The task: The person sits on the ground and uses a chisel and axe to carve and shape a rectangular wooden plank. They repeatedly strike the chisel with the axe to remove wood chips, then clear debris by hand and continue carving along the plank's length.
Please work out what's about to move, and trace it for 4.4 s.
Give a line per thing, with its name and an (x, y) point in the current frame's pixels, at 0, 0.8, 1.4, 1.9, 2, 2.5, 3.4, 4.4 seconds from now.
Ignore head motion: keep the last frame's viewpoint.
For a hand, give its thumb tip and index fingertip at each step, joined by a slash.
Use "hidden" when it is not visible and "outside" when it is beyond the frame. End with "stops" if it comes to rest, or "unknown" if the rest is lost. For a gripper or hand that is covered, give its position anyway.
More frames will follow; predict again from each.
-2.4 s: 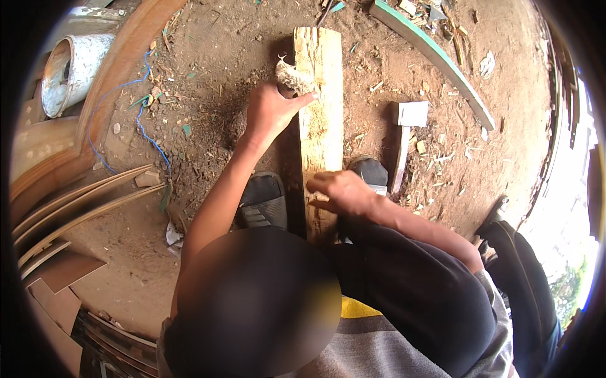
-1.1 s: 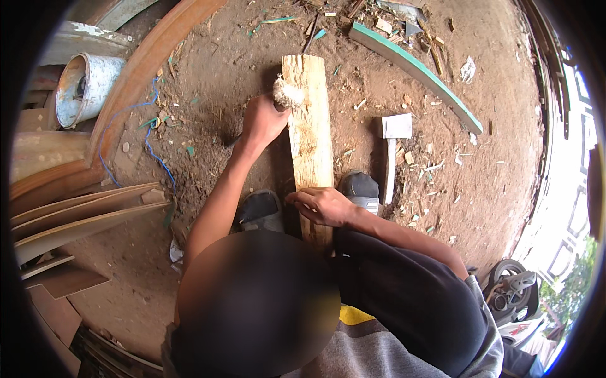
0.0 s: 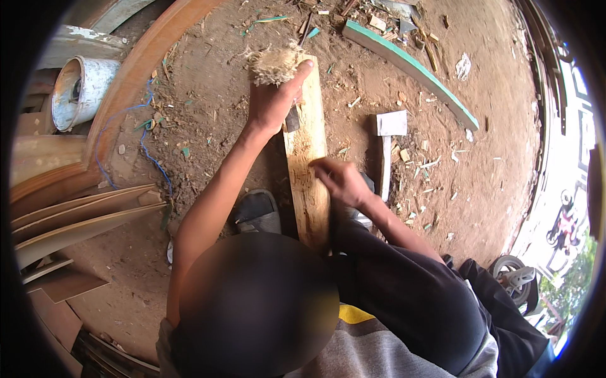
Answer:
chisel with frayed wooden handle: (283, 93) (282, 95) (260, 121) (261, 126) (262, 126) (259, 129) (274, 126) (283, 113)
short-handled axe: (387, 146) (387, 146) (387, 148) (387, 149) (385, 149) (386, 153) (477, 33) outside
left hand: (308, 63)/(297, 75) (303, 64)/(290, 82) (275, 90)/(271, 94) (254, 92)/(261, 119) (257, 93)/(261, 120) (251, 101)/(258, 126) (289, 111)/(285, 115) (295, 105)/(294, 104)
right hand: (319, 172)/(313, 166) (375, 147)/(392, 143) (377, 149)/(391, 150) (377, 141)/(373, 149) (378, 137)/(372, 143) (375, 144)/(376, 148) (389, 93)/(396, 97) (334, 69)/(368, 82)

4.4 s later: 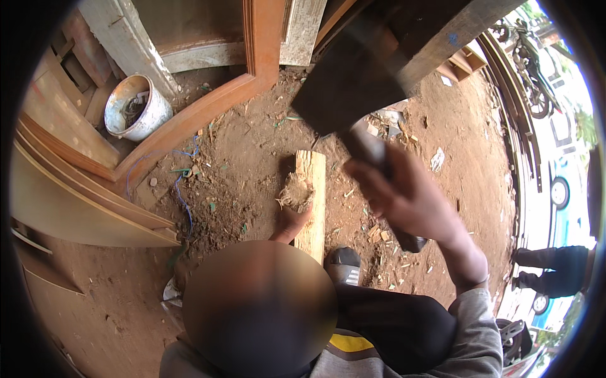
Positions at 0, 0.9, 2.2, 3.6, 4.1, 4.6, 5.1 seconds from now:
chisel with frayed wooden handle: (296, 195) (296, 200) (283, 199) (245, 172) stops
short-handled axe: (369, 146) (331, 207) (383, 257) (382, 234) stops
rough-hewn wooden plank: (312, 208) (312, 208) (312, 208) (312, 208) (309, 213) (308, 208) (311, 164)
left hand: (308, 189)/(307, 189) (319, 194)/(311, 186) (293, 174)/(288, 182) (314, 301)/(323, 283) (304, 316)/(310, 309) (299, 313)/(310, 307) (302, 247)/(321, 249)
right hand: (354, 168)/(364, 175) (332, 213)/(344, 213) (376, 250)/(376, 259) (383, 243)/(378, 246) (384, 244)/(381, 249) stops

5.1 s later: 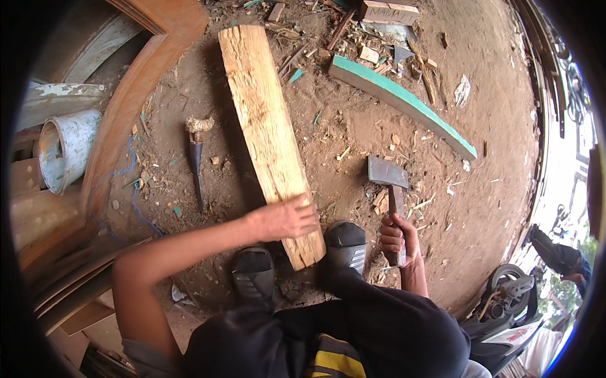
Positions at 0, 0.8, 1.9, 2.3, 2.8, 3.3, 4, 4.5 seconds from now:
short-handled axe: (396, 201) (509, 224) (469, 248) (349, 153) (319, 169) hidden (499, 95) (315, 142)
rough-hewn wooden plank: (271, 142) (249, 163) stops
left hand: (294, 222)/(318, 223) (288, 291)/(288, 286) (288, 285)/(283, 283) (287, 282)/(283, 280) stops
right hand: (396, 213)/(396, 223) (429, 269)/(430, 247) (342, 217)/(336, 211) (332, 202)/(335, 199) (306, 200)/(311, 197) (492, 225)/(468, 225) (422, 207)/(413, 187) (311, 179)/(319, 183)

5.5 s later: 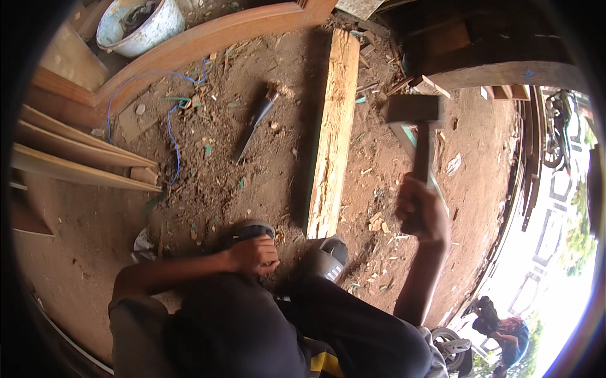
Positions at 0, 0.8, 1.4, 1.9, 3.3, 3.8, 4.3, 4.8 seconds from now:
short-handled axe: (422, 151) (389, 132) (367, 145) (578, 242) (393, 154) (446, 159) (369, 152) (395, 168)
right hand: (408, 180)/(409, 179) (382, 168)/(381, 173) (356, 169)/(357, 175) (539, 184)/(536, 183) (376, 186)/(376, 190) (389, 141)/(391, 152) (359, 169)/(359, 177) (390, 183)/(392, 190)

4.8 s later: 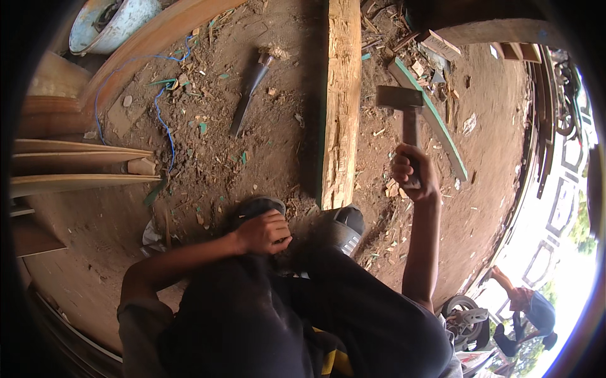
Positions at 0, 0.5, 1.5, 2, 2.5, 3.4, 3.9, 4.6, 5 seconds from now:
short-handled axe: (410, 128) (552, 255) (519, 244) (390, 147) (537, 243) (578, 256) (406, 151) (495, 215) (326, 158)
right hand: (405, 144)/(408, 152) (539, 204)/(521, 212) (461, 181)/(449, 181) (370, 185)/(369, 191) (501, 174)/(479, 172) (551, 225)/(544, 216) (389, 180)/(390, 191) (433, 191)/(425, 201) (331, 195)/(331, 200)

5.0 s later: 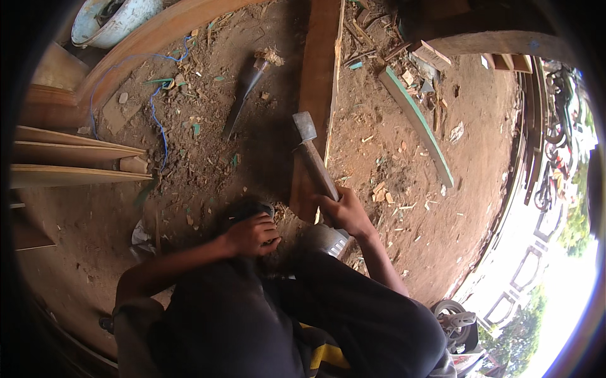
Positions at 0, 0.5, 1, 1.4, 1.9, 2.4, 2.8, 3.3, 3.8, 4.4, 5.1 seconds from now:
short-handled axe: (315, 163) (362, 165) (399, 187) (401, 184) (395, 164) (422, 118) (583, 188) (429, 88) (355, 103) hidden (409, 127)
rough-hewn wooden plank: (319, 102) (323, 103) (328, 108) (329, 107) (311, 101) (310, 79) (312, 75) (310, 77) (310, 79) (316, 77) (321, 82)
left hand: (278, 243)/(273, 238) (312, 213)/(300, 178) (307, 186)/(299, 141) (296, 185)/(293, 137) (267, 168)/(272, 124) (275, 155)/(259, 123) (278, 152)/(265, 125) (274, 154)/(266, 126) (284, 155)/(265, 124) (283, 152)/(263, 118) (282, 153)/(270, 128)
right hand: (320, 199)/(319, 204) (357, 204)/(352, 220) (390, 199)/(384, 206) (392, 189)/(391, 199) (379, 182)/(378, 190) (393, 147)/(392, 151) (525, 124)/(517, 114) (411, 132)/(409, 135) (360, 132)/(368, 141) (572, 175)/(562, 171) (391, 156)/(390, 159)

